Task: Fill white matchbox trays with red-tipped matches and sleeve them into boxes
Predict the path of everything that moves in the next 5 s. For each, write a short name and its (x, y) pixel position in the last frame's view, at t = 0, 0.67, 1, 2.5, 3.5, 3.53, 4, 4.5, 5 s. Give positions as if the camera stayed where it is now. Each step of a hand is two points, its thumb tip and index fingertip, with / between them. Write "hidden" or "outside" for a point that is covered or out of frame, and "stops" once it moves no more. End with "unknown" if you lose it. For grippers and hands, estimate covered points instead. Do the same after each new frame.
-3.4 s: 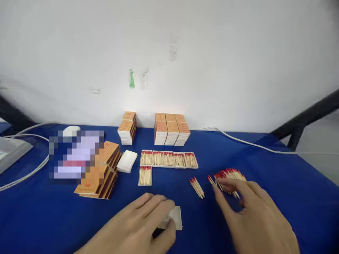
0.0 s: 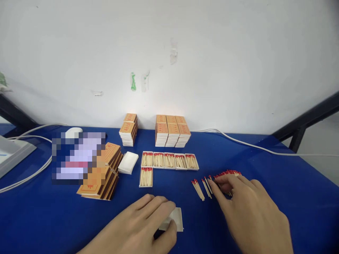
right hand: (213, 175)/(214, 188) (220, 185)/(220, 188) (221, 192)/(221, 198) (216, 187)/(214, 192) (218, 186)/(216, 190) (220, 186)/(219, 190) (222, 188)/(221, 194) (209, 181)/(209, 190) (226, 189)/(223, 192)

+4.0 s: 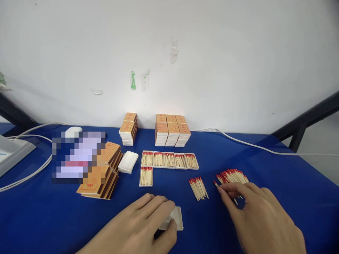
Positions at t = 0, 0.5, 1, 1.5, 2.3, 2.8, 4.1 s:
right hand: (223, 187)/(221, 193) (210, 180)/(209, 190) (226, 188)/(224, 192) (219, 184)/(219, 193) (205, 178)/(207, 189) (213, 180)/(215, 187) (210, 178)/(209, 184)

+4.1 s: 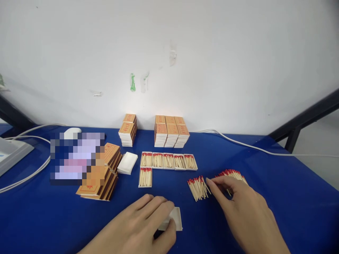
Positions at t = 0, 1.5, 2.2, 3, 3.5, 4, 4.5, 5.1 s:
right hand: (209, 179)/(208, 185) (217, 186)/(217, 193) (210, 177)/(211, 184) (217, 193)/(225, 204) (218, 179)/(219, 186) (228, 191)/(230, 191) (225, 190)/(225, 195) (226, 191)/(230, 197)

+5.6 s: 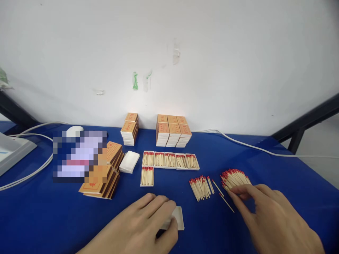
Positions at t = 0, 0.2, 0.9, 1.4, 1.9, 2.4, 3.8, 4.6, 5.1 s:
bunch of red-tipped matches: (201, 188) (201, 188) (201, 188) (201, 188) (201, 188) (201, 188) (195, 187) (194, 189) (190, 196)
single red-tipped match: (227, 203) (227, 203) (227, 203) (227, 203) (221, 207) (218, 186) hidden hidden hidden
left hand: (171, 224)/(173, 225) (171, 223)/(173, 225) (172, 223)/(173, 221) (173, 224)/(174, 223) (172, 227)/(175, 223) (171, 225)/(174, 222) (170, 222)/(174, 222) (169, 222)/(175, 223) (170, 214)/(182, 202)
right hand: (231, 190)/(231, 197) (231, 191)/(233, 198) (204, 182)/(208, 194) (219, 195)/(225, 194) (219, 201)/(227, 205) (221, 184)/(222, 191) (193, 183)/(201, 187) (191, 189)/(193, 190) (188, 197)/(189, 196)

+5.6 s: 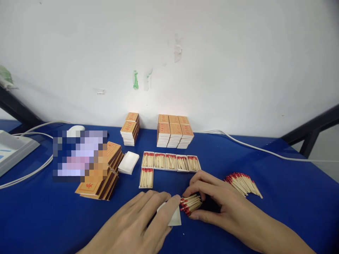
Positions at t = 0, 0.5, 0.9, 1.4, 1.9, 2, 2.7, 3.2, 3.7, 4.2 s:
bunch of red-tipped matches: (191, 204) (193, 203) (194, 202) (195, 200) (172, 206) (169, 210) stops
left hand: (163, 215)/(177, 199) (160, 212)/(176, 198) (160, 214)/(175, 199) (162, 213)/(176, 195) (153, 213)/(170, 189) (152, 212)/(170, 188) (156, 213)/(170, 201) (163, 213)/(167, 213) (164, 211)/(170, 222) (169, 220)/(172, 206)
right hand: (187, 209)/(185, 202) (188, 204)/(190, 208) (190, 200)/(193, 206) (189, 196)/(193, 203) (170, 207)/(167, 211) (169, 209)/(165, 212) (168, 214)/(170, 214) (170, 217)/(171, 214) (172, 212)/(169, 215) (178, 194)/(172, 200)

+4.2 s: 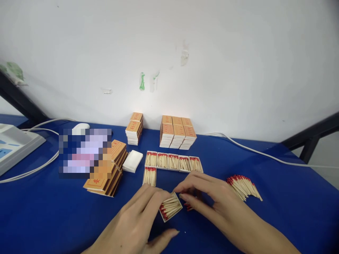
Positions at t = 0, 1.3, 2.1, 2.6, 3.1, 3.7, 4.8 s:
white matchbox tray: (171, 207) (175, 212) (176, 211) (179, 209) (179, 208) (179, 208) (178, 204)
bunch of red-tipped matches: (171, 207) (175, 212) (176, 211) (179, 209) (179, 208) (179, 208) (178, 204)
few red-tipped matches: (190, 206) (188, 202) (175, 206) hidden hidden hidden hidden
left hand: (172, 217)/(176, 204) (165, 216)/(174, 191) (165, 214)/(174, 192) (166, 217)/(183, 196) (169, 222)/(183, 190) (167, 214)/(182, 190) (157, 203)/(170, 184)
right hand: (181, 192)/(176, 198) (194, 203)/(195, 209) (177, 211)/(180, 221) (176, 200)/(179, 208) (185, 193)/(183, 202) (193, 206)/(193, 214) (186, 226)/(173, 191)

